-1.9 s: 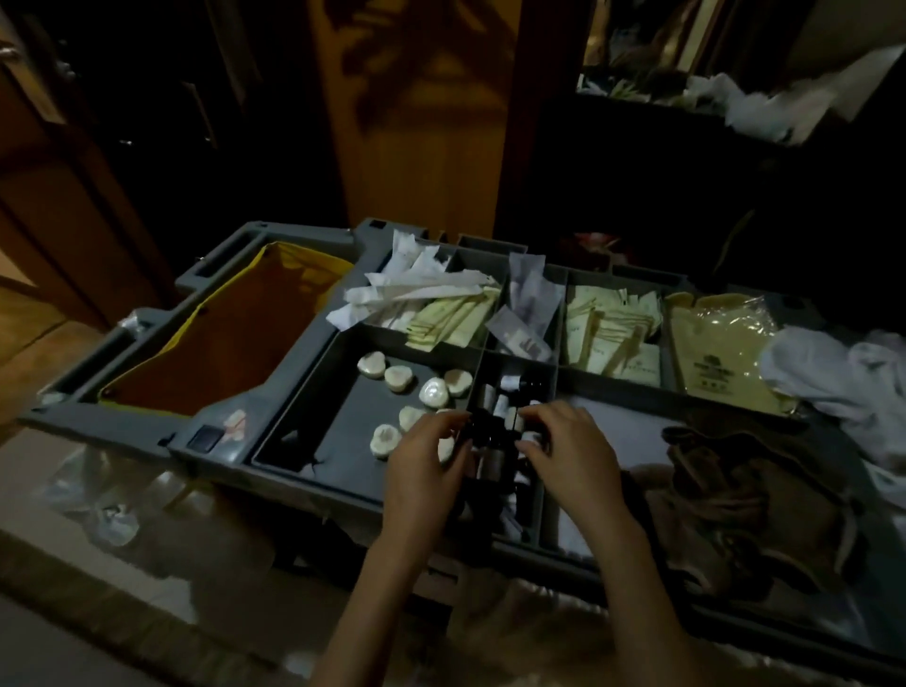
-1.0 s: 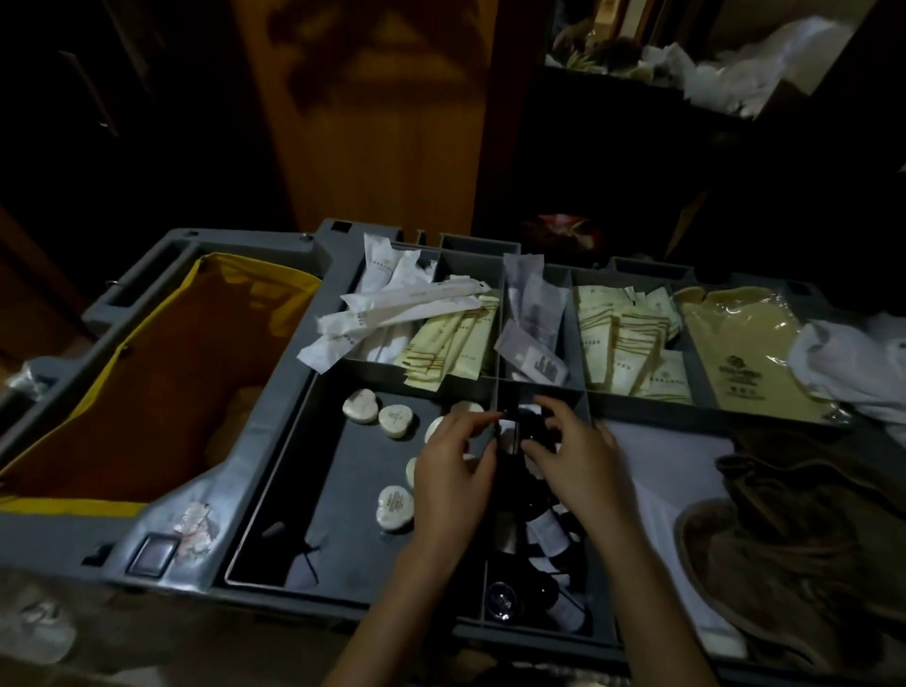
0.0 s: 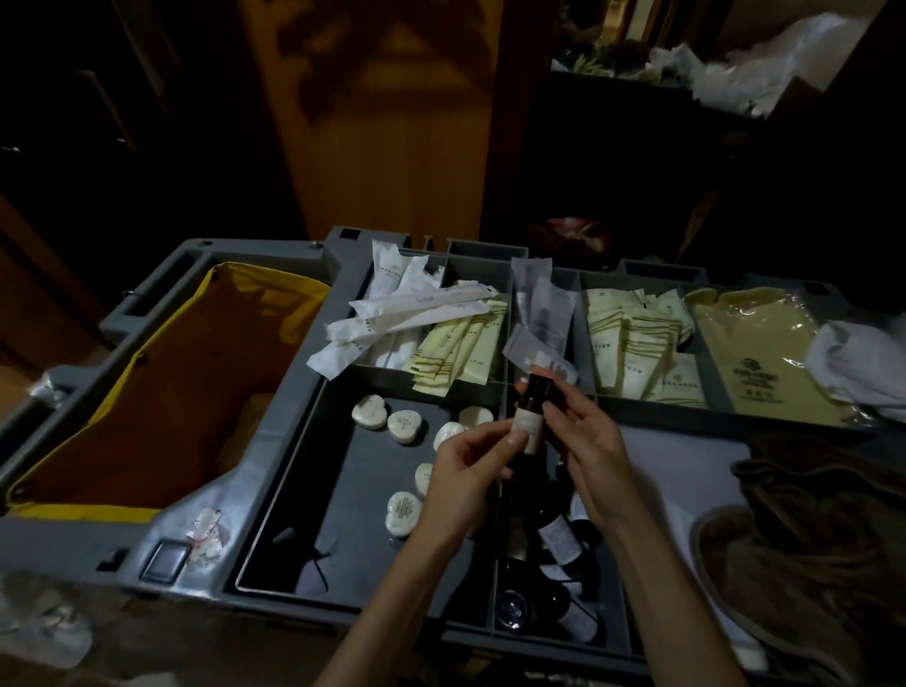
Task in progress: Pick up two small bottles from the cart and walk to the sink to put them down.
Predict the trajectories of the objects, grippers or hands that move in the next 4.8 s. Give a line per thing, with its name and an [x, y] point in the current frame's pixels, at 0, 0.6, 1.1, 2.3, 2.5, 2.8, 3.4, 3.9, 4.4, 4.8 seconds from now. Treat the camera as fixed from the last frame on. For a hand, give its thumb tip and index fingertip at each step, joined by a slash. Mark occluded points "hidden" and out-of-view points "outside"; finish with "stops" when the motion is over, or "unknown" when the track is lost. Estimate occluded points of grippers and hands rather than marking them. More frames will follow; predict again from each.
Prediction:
small dark bottle with cream label: [529, 415] [472, 409] [473, 410] [476, 411] [476, 414] [497, 416] outside hidden hidden hidden
small dark bottle with white label: hidden hidden hidden [519, 407] [526, 409] [554, 414] outside hidden hidden hidden
left hand: [519, 439]/[529, 430] [477, 421]/[479, 414] [479, 418]/[481, 415] [483, 423]/[483, 411] [484, 427]/[484, 415] [506, 433]/[507, 418] outside unknown
right hand: [545, 404]/[534, 369] [598, 398]/[593, 385] [521, 415]/[520, 401] [528, 401]/[510, 388] [533, 397]/[507, 392] [560, 404]/[531, 389] outside unknown

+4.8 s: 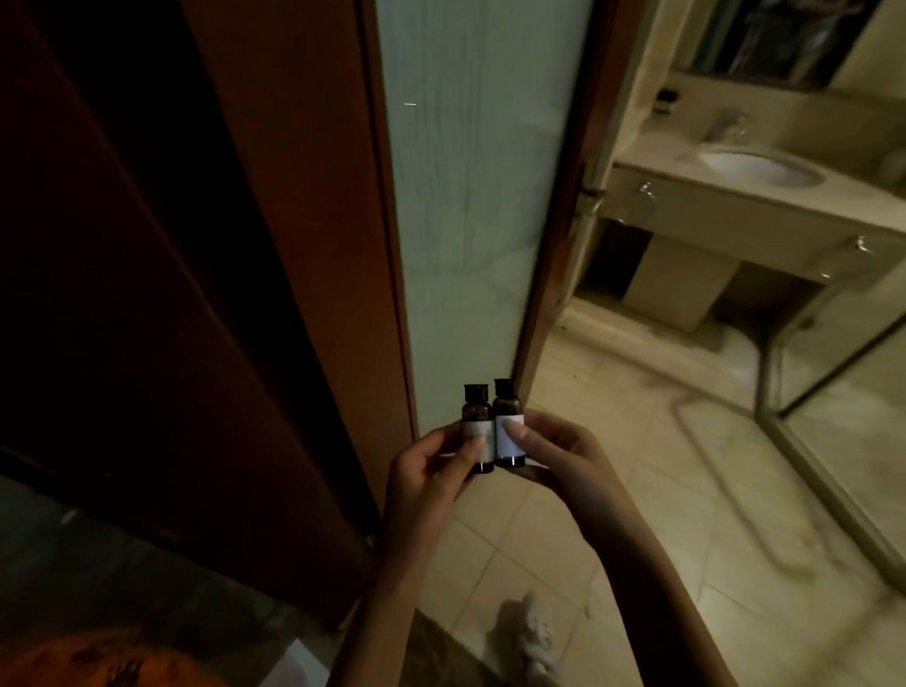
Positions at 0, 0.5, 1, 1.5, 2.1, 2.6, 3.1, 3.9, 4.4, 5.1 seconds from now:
small dark bottle with cream label: [477, 428] [602, 283] [709, 255] [778, 204] [768, 160] [783, 116] [767, 109] [699, 72] [691, 68] [674, 98]
small dark bottle with white label: [508, 424] [624, 283] [722, 267] [789, 215] [774, 171] [792, 120] [771, 118] [701, 87] [695, 77] [688, 97]
left hand: [483, 439]/[483, 426] [602, 297]/[611, 285] [711, 266]/[699, 263] [774, 218]/[769, 215] [762, 173]/[759, 173] [778, 126]/[776, 124] [762, 119]/[764, 118] [697, 83]/[695, 84] [688, 78]/[688, 76] [671, 109]/[668, 107]
right hand: [510, 425]/[492, 419] [631, 281]/[607, 279] [724, 269]/[706, 266] [785, 220]/[778, 216] [772, 174]/[762, 178] [792, 121]/[782, 126] [770, 124]/[763, 124] [698, 93]/[696, 93] [692, 82]/[690, 82] [683, 104]/[687, 99]

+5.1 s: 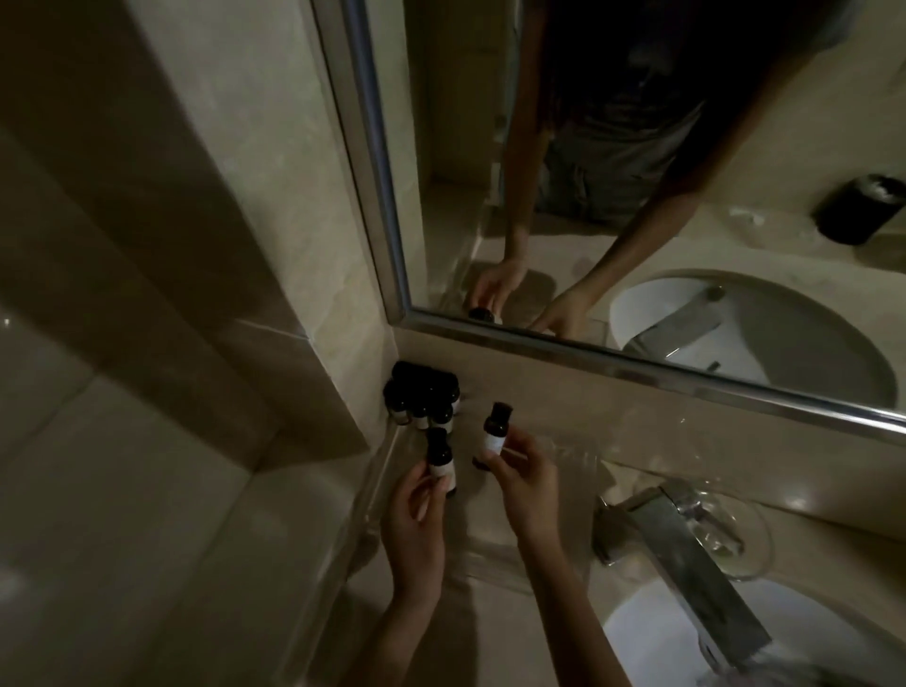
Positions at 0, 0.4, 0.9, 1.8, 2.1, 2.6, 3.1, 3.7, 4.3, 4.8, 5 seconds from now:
small dark bottle with cream label: [440, 462] [433, 461] [436, 461] [450, 470] [472, 443] [464, 419] [465, 419] [458, 425] stops
small dark bottle with white label: [494, 436] [478, 404] [473, 398] stops
left hand: [444, 479]/[434, 459] [435, 479]/[429, 460] [434, 480]/[428, 461] [443, 490]/[443, 464] [454, 496]/[447, 467] [452, 497]/[448, 467] [452, 501]/[445, 473] [420, 661]/[414, 622] outside outside outside
right hand: [483, 449]/[493, 430] [474, 420]/[484, 396] [474, 419]/[482, 418] [444, 472]/[447, 461] [465, 450]/[476, 436] [462, 431]/[476, 418] [466, 431]/[484, 415] [500, 602]/[511, 584] outside outside outside

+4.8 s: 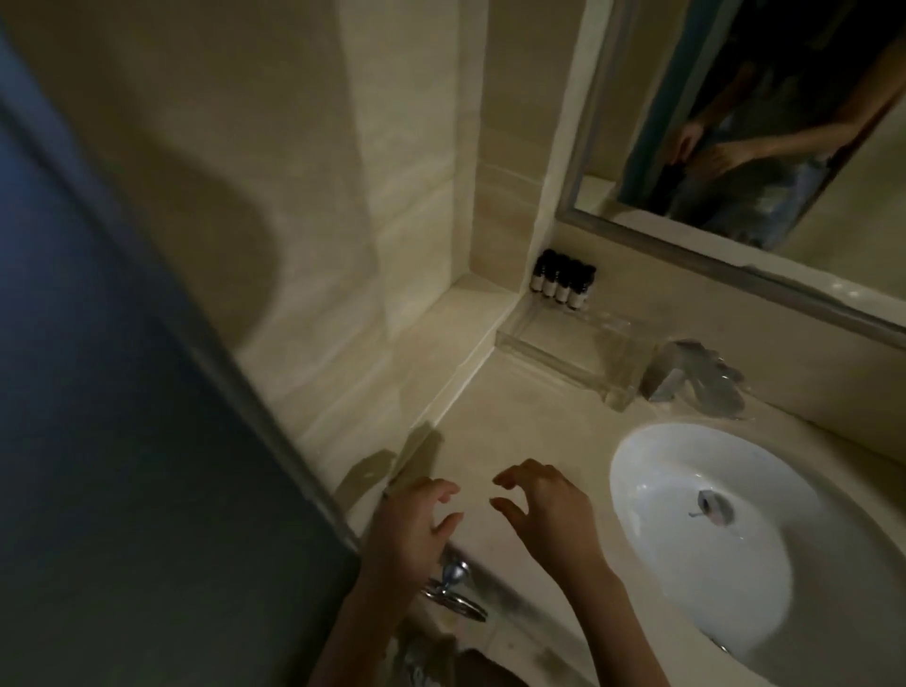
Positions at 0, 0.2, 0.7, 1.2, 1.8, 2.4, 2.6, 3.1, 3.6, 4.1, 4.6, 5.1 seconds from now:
left hand: [464, 513]/[463, 485] [402, 536]/[405, 509] outside unknown
right hand: [488, 496]/[491, 479] [431, 492]/[427, 471] outside unknown

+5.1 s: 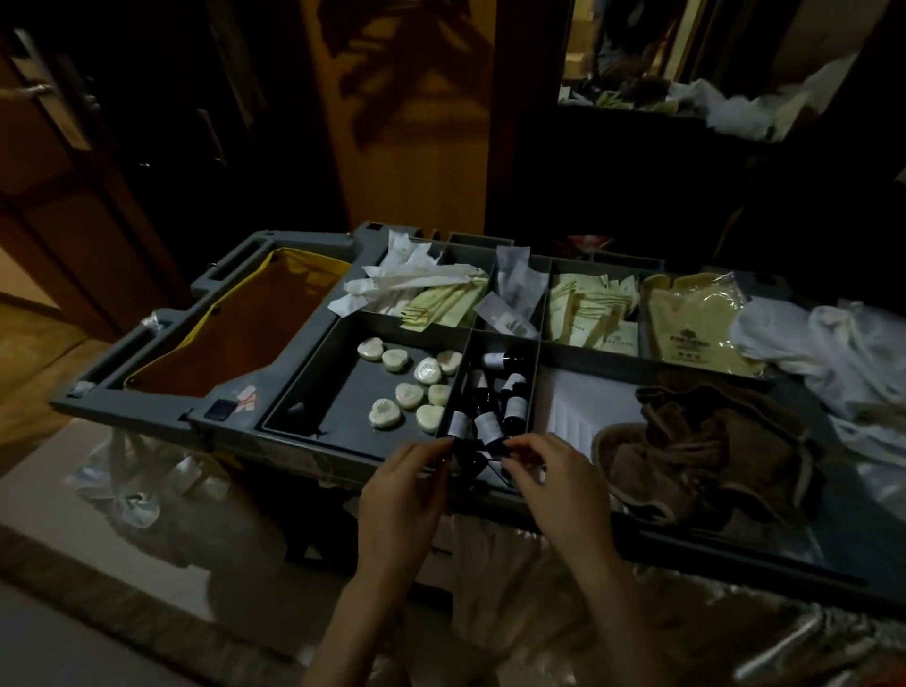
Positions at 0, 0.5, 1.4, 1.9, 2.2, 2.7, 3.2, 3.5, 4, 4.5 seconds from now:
small dark bottle with white label: [488, 424] [489, 421] [481, 400] [480, 393] [461, 403] [425, 382] [436, 385] [435, 386] [427, 382] [468, 388]
small dark bottle with white label: hidden hidden hidden hidden hidden hidden hidden hidden [488, 391] [509, 391]
left hand: [445, 470]/[455, 444] [450, 409]/[459, 395] [450, 409]/[455, 398] [465, 417]/[464, 391] [461, 418]/[463, 395] [430, 396]/[438, 388] [441, 397]/[446, 390] [436, 395]/[444, 387] [434, 392]/[439, 384] [469, 399]/[475, 388]
right hand: [502, 456]/[501, 443] [477, 430]/[494, 403] [472, 405]/[486, 380] [481, 398]/[489, 371] [468, 409]/[472, 385] [499, 396]/[491, 375] [470, 405]/[470, 393] [453, 408]/[443, 407] [495, 383]/[467, 378] [516, 378]/[486, 367]

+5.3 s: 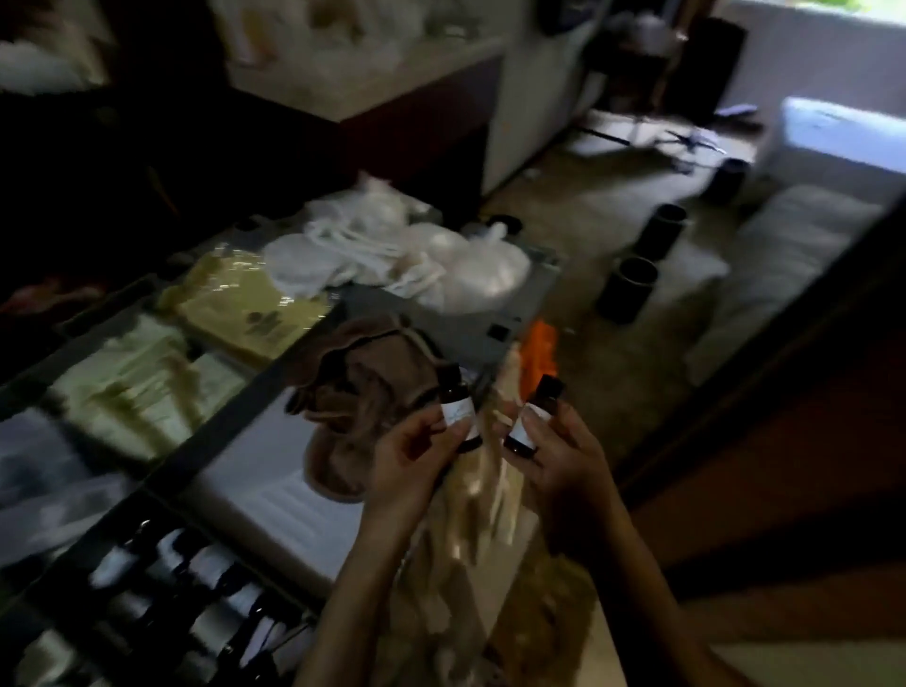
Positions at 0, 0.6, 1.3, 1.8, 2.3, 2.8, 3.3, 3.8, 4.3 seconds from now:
small dark bottle with white label: [457, 408] [711, 533] outside outside hidden hidden hidden hidden hidden
small dark bottle with white label: [532, 416] [767, 557] outside outside hidden hidden hidden hidden hidden
left hand: [468, 425]/[475, 418] [714, 558]/[712, 538] outside outside unknown
right hand: [523, 417]/[516, 399] [791, 561]/[748, 528] outside outside unknown

